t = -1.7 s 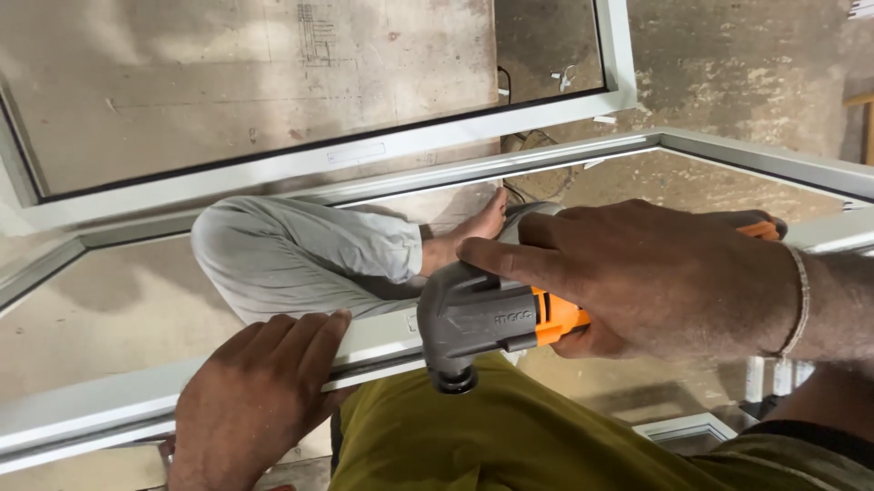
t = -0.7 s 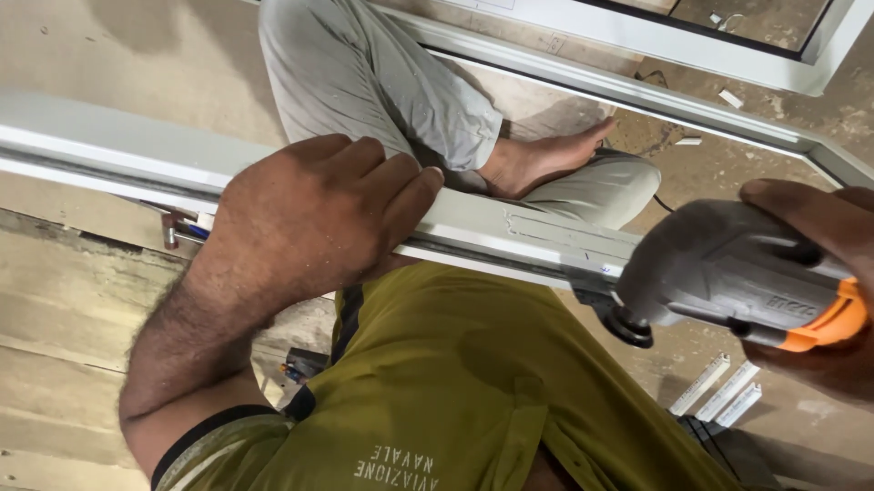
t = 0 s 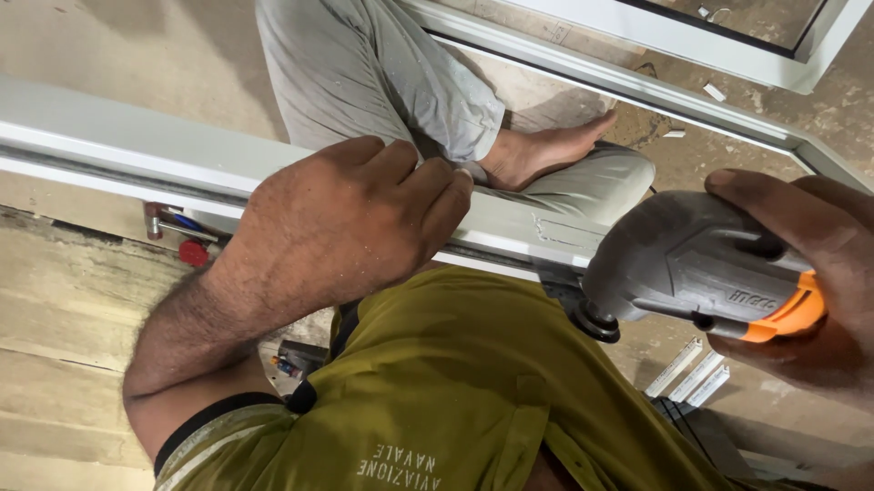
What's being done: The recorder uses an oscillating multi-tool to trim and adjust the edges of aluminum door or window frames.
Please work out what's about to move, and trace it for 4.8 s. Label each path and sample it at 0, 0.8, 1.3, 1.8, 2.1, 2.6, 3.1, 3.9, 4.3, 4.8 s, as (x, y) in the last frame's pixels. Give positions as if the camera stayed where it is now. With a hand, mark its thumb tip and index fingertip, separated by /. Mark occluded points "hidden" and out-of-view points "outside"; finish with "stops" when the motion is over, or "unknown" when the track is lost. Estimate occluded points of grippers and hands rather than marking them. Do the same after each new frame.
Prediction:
orange and grey oscillating multi-tool: (789, 293) (770, 287) (722, 284) (765, 287) (779, 279) (734, 286) (741, 289) (769, 306) (749, 315) (648, 322)
white aluminum window frame: (519, 236) (518, 226) (501, 230) (509, 230) (504, 229) (507, 231) (495, 236) (507, 243) (515, 254) (401, 298)
left hand: (433, 204)/(419, 189) (425, 204)/(443, 167) (414, 240)/(455, 165) (430, 242)/(457, 169) (447, 244)/(449, 168) (464, 251)/(446, 172) (451, 235)/(436, 176) (421, 240)/(428, 180) (405, 233)/(437, 191) (378, 319)/(381, 261)
right hand: (702, 299)/(721, 179) (678, 298)/(696, 173) (684, 315)/(658, 168) (711, 306)/(717, 183) (733, 297)/(751, 177) (719, 317)/(676, 183) (720, 319)/(693, 187) (700, 319)/(686, 202) (649, 339)/(634, 235) (613, 374)/(579, 253)

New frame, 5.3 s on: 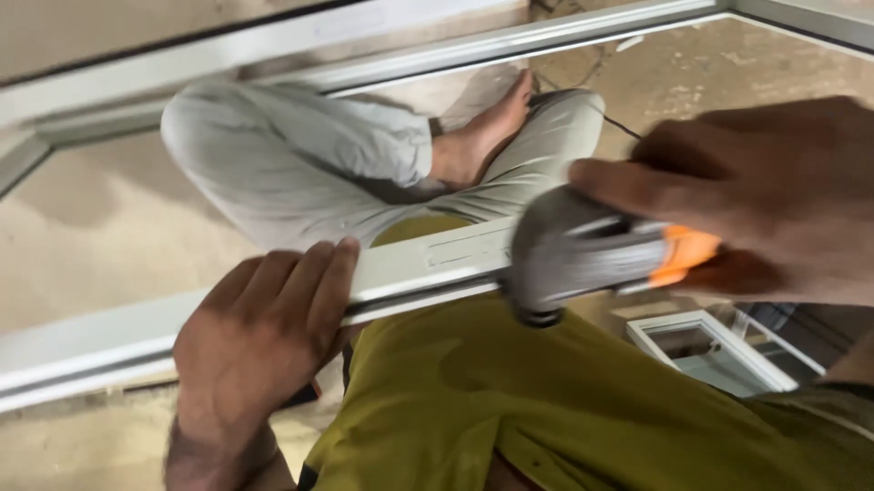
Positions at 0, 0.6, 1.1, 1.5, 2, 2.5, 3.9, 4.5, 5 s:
orange and grey oscillating multi-tool: (690, 243) (707, 233) outside (628, 223) (601, 192) (600, 191) (604, 183) (605, 181) (608, 175)
white aluminum window frame: (430, 269) (409, 250) outside outside outside outside (625, 7) outside outside
left hand: (352, 299)/(340, 239) (333, 295)/(320, 216) (381, 123)/(312, 31) (374, 60)/outside (379, 71)/outside (383, 74)/outside (384, 115)/(323, 6) (604, 59)/outside (640, 9)/outside
right hand: (672, 289)/(577, 191) (698, 281)/(601, 157) outside (688, 208)/(640, 185) (649, 164)/(607, 155) (647, 167)/(599, 161) (649, 165)/(602, 159) (647, 159)/(593, 159) (643, 153)/(601, 142)

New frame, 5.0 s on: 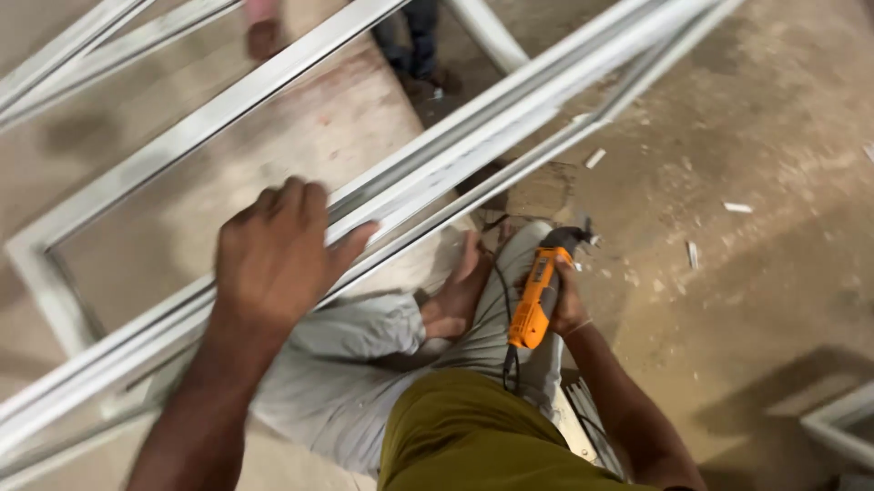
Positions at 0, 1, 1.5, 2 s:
orange and grey oscillating multi-tool: (542, 284) (535, 277) (532, 256) (539, 260)
white aluminum window frame: (403, 184) (380, 201) (213, 302) (51, 400)
left hand: (364, 230)/(305, 213) (364, 261)/(313, 211) unknown
right hand: (553, 257)/(525, 262) (557, 247)/(522, 259) (549, 233)/(519, 238) (554, 236)/(530, 241)

